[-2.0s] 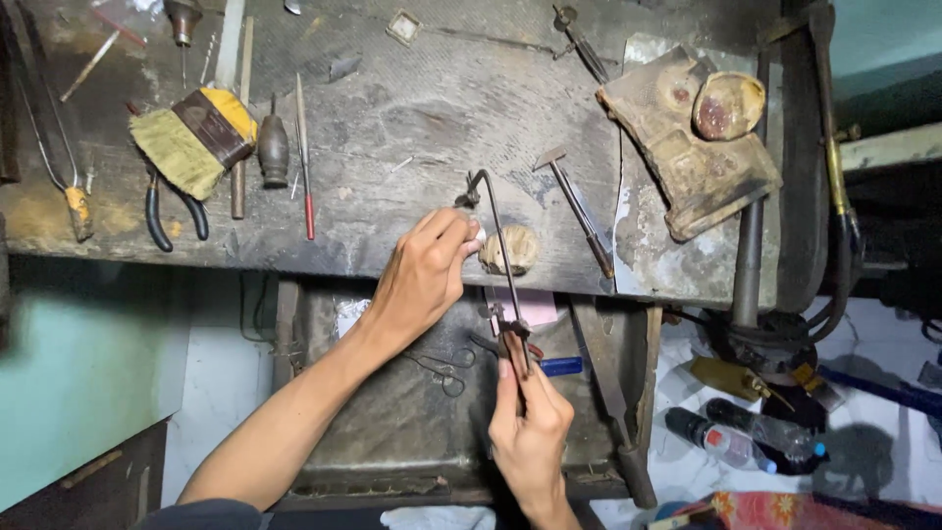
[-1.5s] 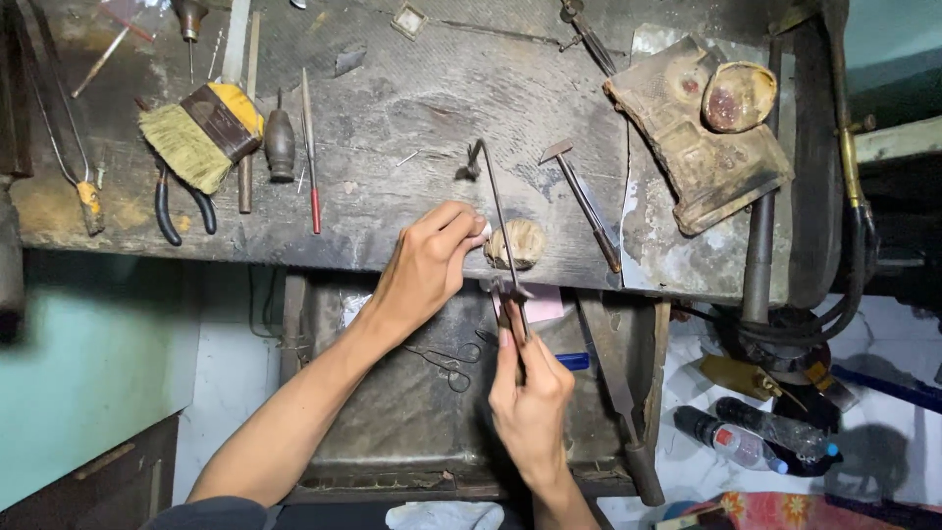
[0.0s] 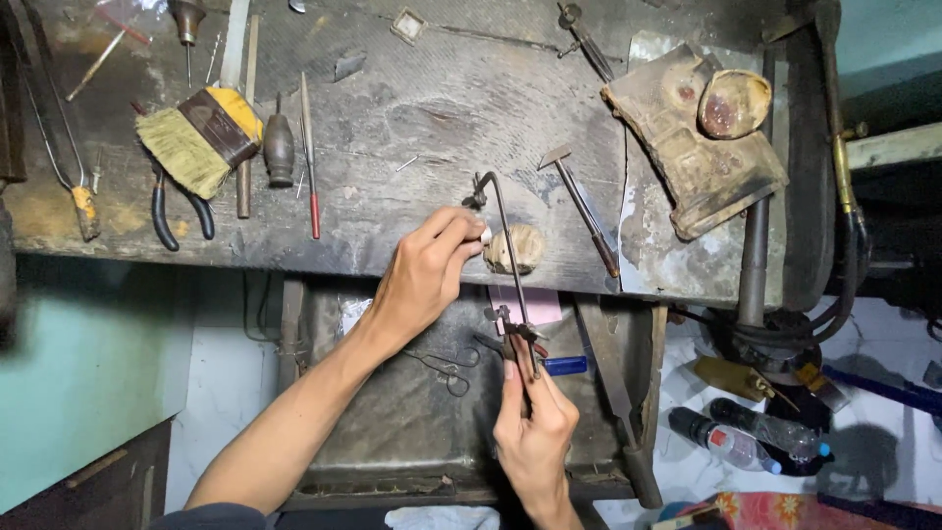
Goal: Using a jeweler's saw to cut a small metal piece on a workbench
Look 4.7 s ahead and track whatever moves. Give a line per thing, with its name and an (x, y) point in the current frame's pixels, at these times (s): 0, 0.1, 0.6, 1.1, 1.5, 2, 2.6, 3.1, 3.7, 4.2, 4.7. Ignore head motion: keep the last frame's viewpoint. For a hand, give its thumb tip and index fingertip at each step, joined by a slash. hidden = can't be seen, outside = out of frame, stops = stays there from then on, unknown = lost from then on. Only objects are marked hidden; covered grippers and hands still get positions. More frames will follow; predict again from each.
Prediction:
jeweler's saw: (517, 277) (515, 274) (507, 244) (508, 257) (511, 271) (510, 246) (515, 267) (505, 239) (511, 247) (509, 261) (541, 272)
right hand: (511, 369)/(516, 338) (511, 368)/(515, 337) (505, 335)/(508, 300) (506, 351)/(509, 316) (509, 359)/(511, 333) (507, 345)/(507, 311) (513, 354)/(511, 326) (504, 336)/(501, 316) (509, 341)/(512, 307) (504, 352)/(503, 333) (522, 366)/(531, 341)

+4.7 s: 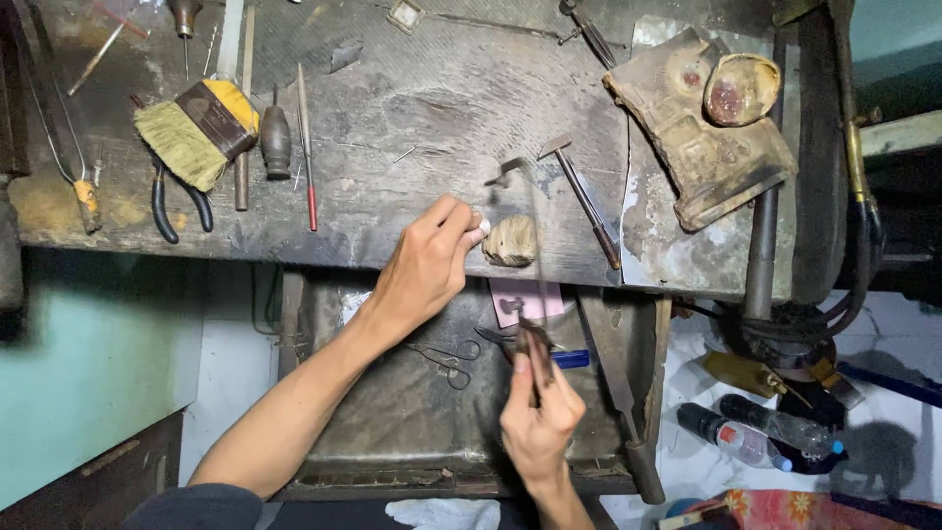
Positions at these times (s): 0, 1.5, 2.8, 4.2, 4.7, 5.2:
left hand: (473, 230)/(468, 241) (478, 243)/(479, 217) (466, 241)/(466, 208) (478, 242)/(479, 220) (476, 247)/(478, 213) (475, 248)/(474, 211)
right hand: (521, 363)/(530, 338) (537, 353)/(545, 329) stops

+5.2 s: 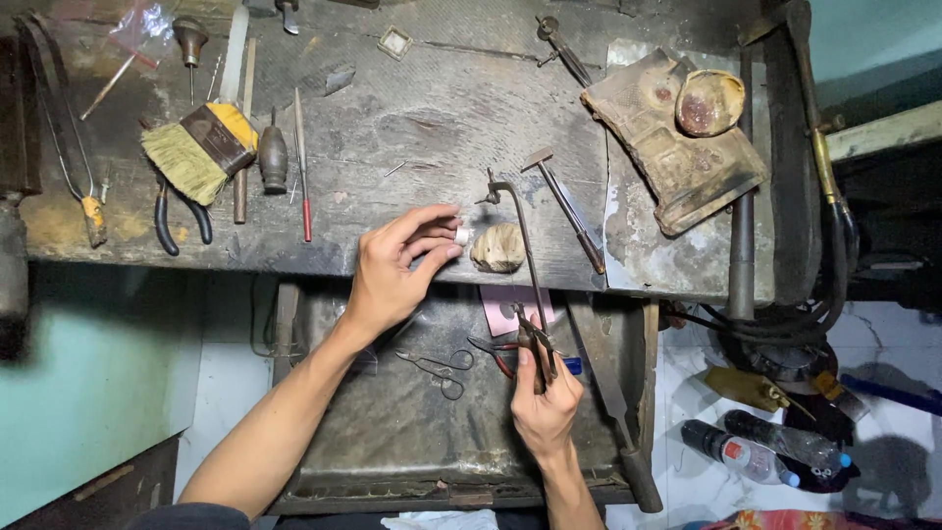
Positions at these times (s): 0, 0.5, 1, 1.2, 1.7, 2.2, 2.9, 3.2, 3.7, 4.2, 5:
jeweler's saw: (534, 280) (534, 278) (534, 278) (533, 278) (535, 277) (535, 278) (534, 278) (532, 278) (536, 281) (543, 284) (498, 304)
small silver ring: (464, 236) (466, 235) (467, 238) (465, 233) (464, 233) (450, 234) stops
white wax stick: (235, 57) (235, 57) (235, 57) (235, 57) (235, 57) (235, 57) (235, 57) (235, 57) (233, 50) (222, 45) (454, 294)
left hand: (459, 249)/(456, 213) (460, 248)/(457, 215) (464, 245)/(465, 228) (460, 245)/(461, 219) (459, 247)/(457, 210) (449, 238)/(457, 221) (332, 180)/(321, 149) (220, 131)/(178, 93) (248, 89)/(201, 59) (201, 60)/(226, 100) (429, 300)/(454, 294)
right hand: (526, 354)/(530, 334) (527, 353)/(532, 331) (525, 352)/(530, 330) (525, 352)/(531, 331) (526, 353)/(532, 328) (525, 353)/(531, 329) (525, 353)/(529, 333) (525, 353)/(528, 332) (532, 360)/(538, 343) (535, 364)/(545, 346) (514, 375)/(521, 358)

